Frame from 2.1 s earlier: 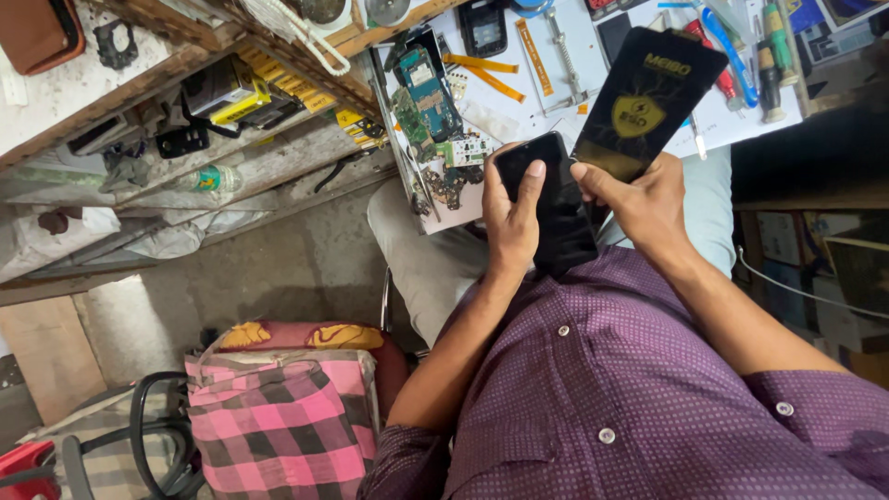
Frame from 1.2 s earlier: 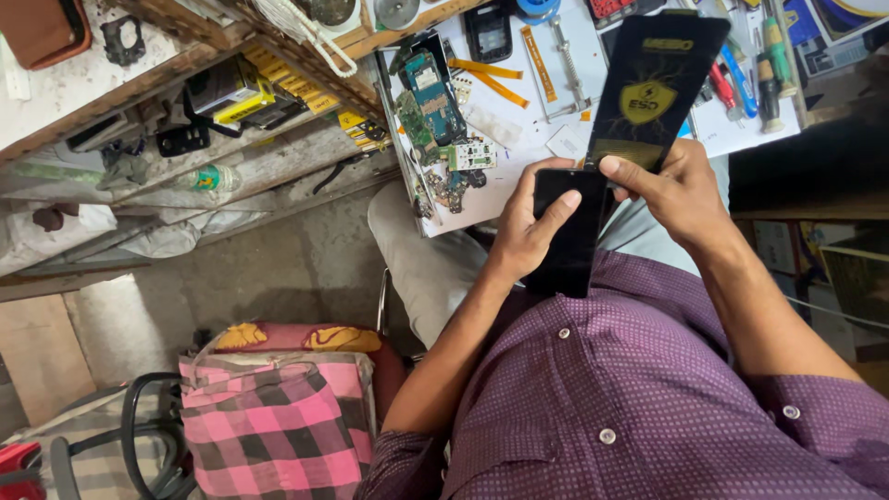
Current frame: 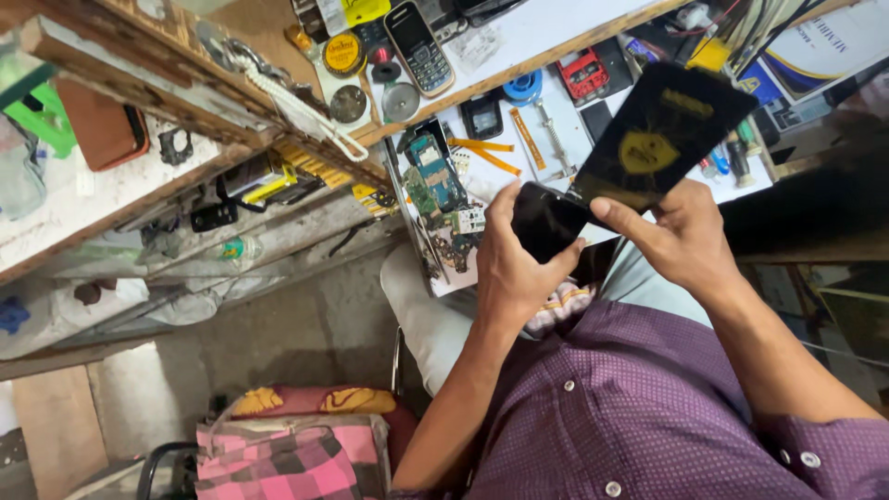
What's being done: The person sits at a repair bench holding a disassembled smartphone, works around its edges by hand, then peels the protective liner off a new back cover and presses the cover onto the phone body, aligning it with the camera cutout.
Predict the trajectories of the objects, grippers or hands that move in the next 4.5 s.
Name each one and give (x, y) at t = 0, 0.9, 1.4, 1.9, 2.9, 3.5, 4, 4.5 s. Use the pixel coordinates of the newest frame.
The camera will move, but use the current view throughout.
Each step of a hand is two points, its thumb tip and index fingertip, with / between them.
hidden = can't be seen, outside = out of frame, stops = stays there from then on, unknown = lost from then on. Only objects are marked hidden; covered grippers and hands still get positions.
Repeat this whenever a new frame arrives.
black MEIBO ESD card with yellow shield: (658, 139) (653, 174) (650, 192) (653, 149) (638, 155) (630, 151) (615, 150) (602, 172)
phone display panel with black front and gold back: (549, 225) (559, 240) (559, 242) (561, 244) (566, 250) (573, 252) stops
grey smartphone body frame: (551, 226) (561, 241) (561, 244) (564, 246) (569, 251) (576, 253) stops
left hand: (582, 242)/(510, 175) (588, 260)/(531, 194) (586, 261)/(536, 195) (590, 264)/(539, 200) (590, 273)/(548, 205) (591, 278)/(557, 208) (593, 282)/(544, 193) (589, 288)/(532, 189)
right hand: (602, 209)/(597, 196) (599, 223)/(601, 203) (600, 224)/(602, 206) (608, 219)/(607, 203) (602, 218)/(599, 207) (602, 215)/(603, 213) (601, 214)/(605, 225) (602, 216)/(608, 214)

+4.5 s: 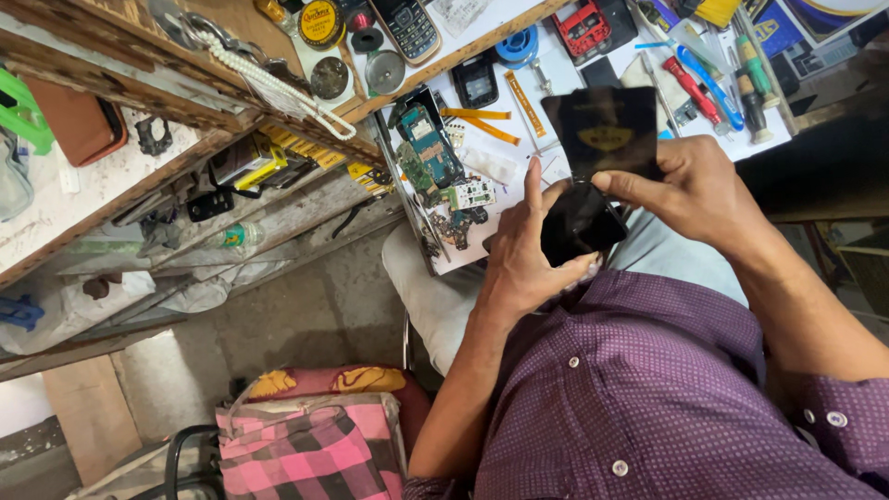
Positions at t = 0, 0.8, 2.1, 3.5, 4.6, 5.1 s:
black MEIBO ESD card with yellow shield: (604, 136) (720, 92) (640, 175) (619, 146) (610, 157) (596, 130)
phone display panel with black front and gold back: (581, 225) (535, 186) (496, 215) (533, 231) (536, 229) (544, 232)
grey smartphone body frame: (583, 226) (535, 188) (496, 216) (533, 233) (536, 230) (544, 234)
left hand: (593, 261)/(529, 159) (476, 192)/(409, 172) (447, 155)/(438, 148) (499, 172)/(493, 166) (492, 173)/(488, 169) (503, 178)/(501, 173)
right hand: (604, 183)/(612, 181) (629, 162)/(632, 157) (573, 248)/(575, 238) (565, 211)/(578, 231) (568, 214)/(585, 232) (554, 195)/(563, 196)

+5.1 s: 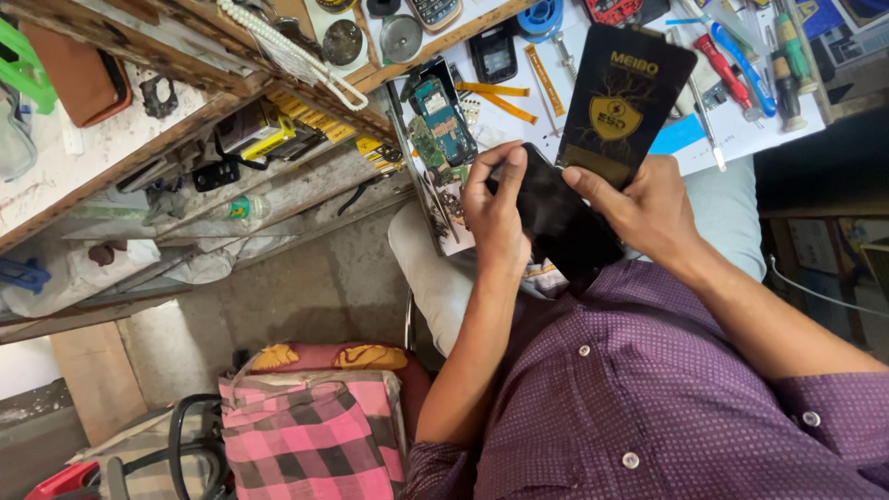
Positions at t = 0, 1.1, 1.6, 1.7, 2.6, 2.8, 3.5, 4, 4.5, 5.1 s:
black MEIBO ESD card with yellow shield: (621, 108) (709, 117) (727, 101) (726, 93) (676, 116) (632, 139) (657, 101) (667, 80) (736, 29) (704, 6)
phone display panel with black front and gold back: (558, 215) (577, 174) (587, 175) (584, 175) (551, 181) (557, 181) (574, 182) (580, 188) (578, 226) (558, 236)
grey smartphone body frame: (558, 217) (582, 174) (592, 175) (589, 175) (554, 169) (561, 171) (570, 150) (578, 144) (600, 128) (591, 106)
left hand: (519, 157)/(517, 152) (614, 202)/(538, 120) (623, 207)/(552, 118) (619, 205)/(545, 120) (512, 164)/(509, 117) (514, 165)/(512, 119) (519, 168)/(541, 128) (524, 180)/(547, 128) (528, 217)/(567, 172) (515, 232)/(562, 181)
right hand: (572, 176)/(581, 178) (618, 159)/(623, 159) (630, 146)/(632, 153) (624, 148)/(628, 151) (651, 194)/(640, 150) (638, 203)/(622, 164) (646, 167)/(645, 147) (657, 153)/(655, 131) (689, 122)/(690, 92) (670, 70)/(682, 50)

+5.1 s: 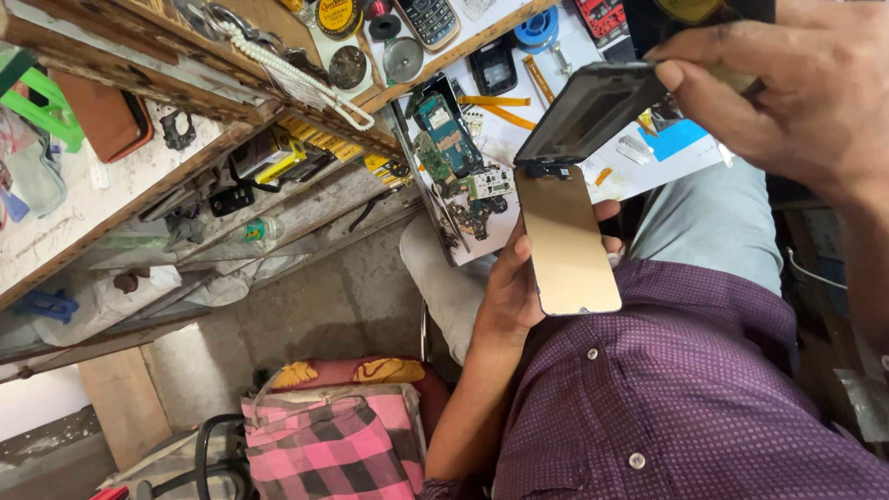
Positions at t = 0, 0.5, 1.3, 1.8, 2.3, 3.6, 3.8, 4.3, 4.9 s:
black MEIBO ESD card with yellow shield: (694, 11) (674, 70) (692, 54) (679, 60) hidden (628, 117) (618, 124) (613, 125) (642, 113)
phone display panel with black front and gold back: (567, 240) (564, 247) (555, 241) (563, 257) (560, 259) (551, 253) (553, 254) (557, 253) (547, 252)
grey smartphone body frame: (590, 112) (584, 101) (602, 91) (596, 106) (578, 108) (551, 104) (555, 104) (559, 104) (528, 106)
left hand: (524, 238)/(568, 186) (527, 242)/(568, 193) (517, 202)/(585, 177) (525, 174)/(600, 168) (520, 176)/(591, 165) (503, 176)/(565, 156) (504, 176)/(564, 164) (509, 178)/(568, 173) (494, 181)/(543, 170)
right hand: (666, 73)/(676, 53) (659, 31)/(662, 26) (675, 9)/(673, 16) (652, 17)/(659, 24) unknown

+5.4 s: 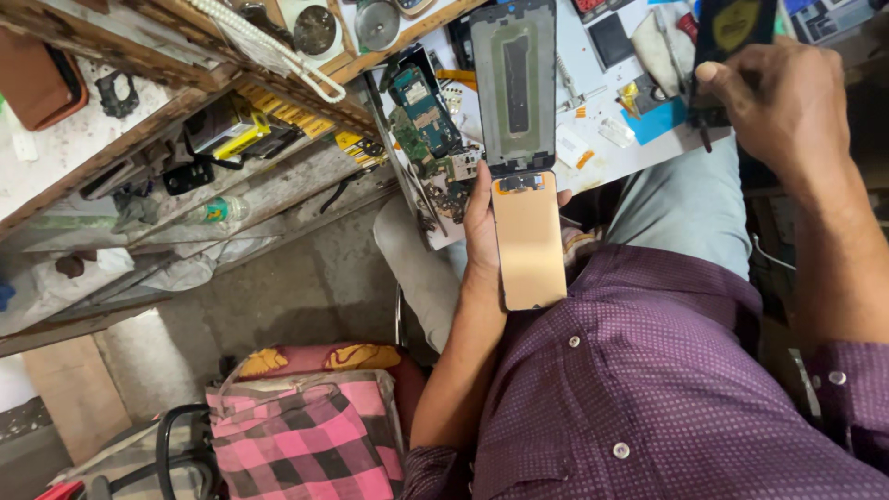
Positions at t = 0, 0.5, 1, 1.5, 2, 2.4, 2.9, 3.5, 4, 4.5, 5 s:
black MEIBO ESD card with yellow shield: (733, 31) (719, 35) (697, 40) stops
phone display panel with black front and gold back: (529, 240) (530, 241) (539, 242) (554, 231) (560, 228) (558, 227) (522, 187) (494, 168) (473, 165) (452, 161) (449, 161)
grey smartphone body frame: (517, 86) (517, 87) (539, 83) (577, 68) (594, 74) (608, 77) (645, 82) (648, 109) (657, 103) (630, 119) (585, 138)
left hand: (478, 164)/(526, 152) (479, 166)/(530, 148) (492, 162)/(556, 154) (554, 203)/(569, 179) (563, 206)/(576, 188) (560, 208)/(572, 190) (550, 219)/(513, 140) (511, 203)/(493, 122) (494, 197)/(461, 121) (472, 193)/(438, 119) (470, 195)/(429, 112)
right hand: (704, 80)/(728, 70) (742, 55)/(786, 4) (642, 82)/(655, 19) (612, 81)/(615, 53) (624, 83)/(626, 61) (632, 87)/(632, 70) (655, 111)/(664, 92) (657, 125)/(643, 117) (668, 117)/(650, 111) (636, 143)/(620, 138) (596, 157)/(609, 106)

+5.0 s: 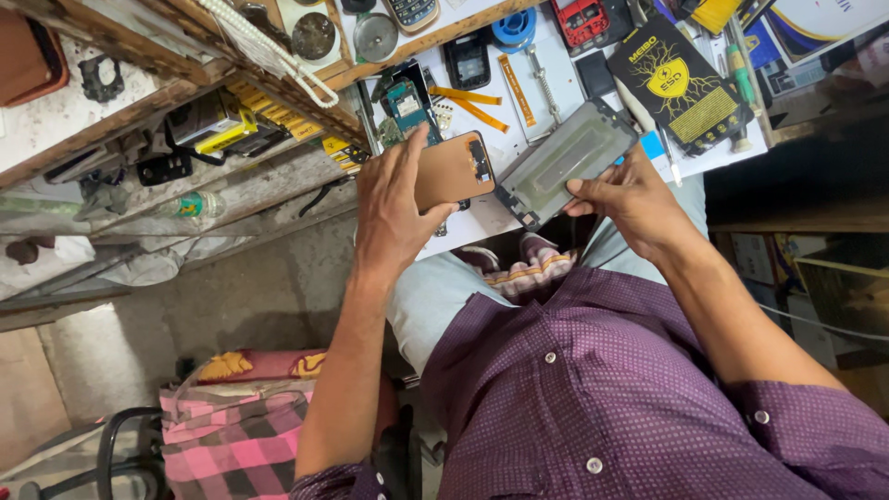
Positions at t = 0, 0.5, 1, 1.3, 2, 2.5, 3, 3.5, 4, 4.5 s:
phone display panel with black front and gold back: (436, 175) (451, 180) (450, 176) (461, 158) (467, 167) (506, 178) (512, 198) (517, 201) (516, 208) (522, 202)
grey smartphone body frame: (567, 164) (550, 163) (609, 139) (559, 161) (505, 150) stops
left hand: (454, 209)/(421, 126) (467, 214)/(434, 130) (470, 208)/(434, 135) (486, 188)/(433, 128) (493, 191)/(433, 139) (505, 184)/(464, 137) (480, 171)/(472, 173) (410, 173)/(365, 153) (214, 353)/(214, 400) (398, 237)/(345, 212)
right hand: (576, 182)/(590, 136) (567, 172)/(600, 100) (635, 138)/(673, 75) (580, 164)/(596, 96) (523, 142)/(529, 75) (527, 163)/(533, 133) (534, 176)/(539, 146) (538, 176)/(542, 149) (537, 182)/(539, 153) (544, 175)/(548, 147)

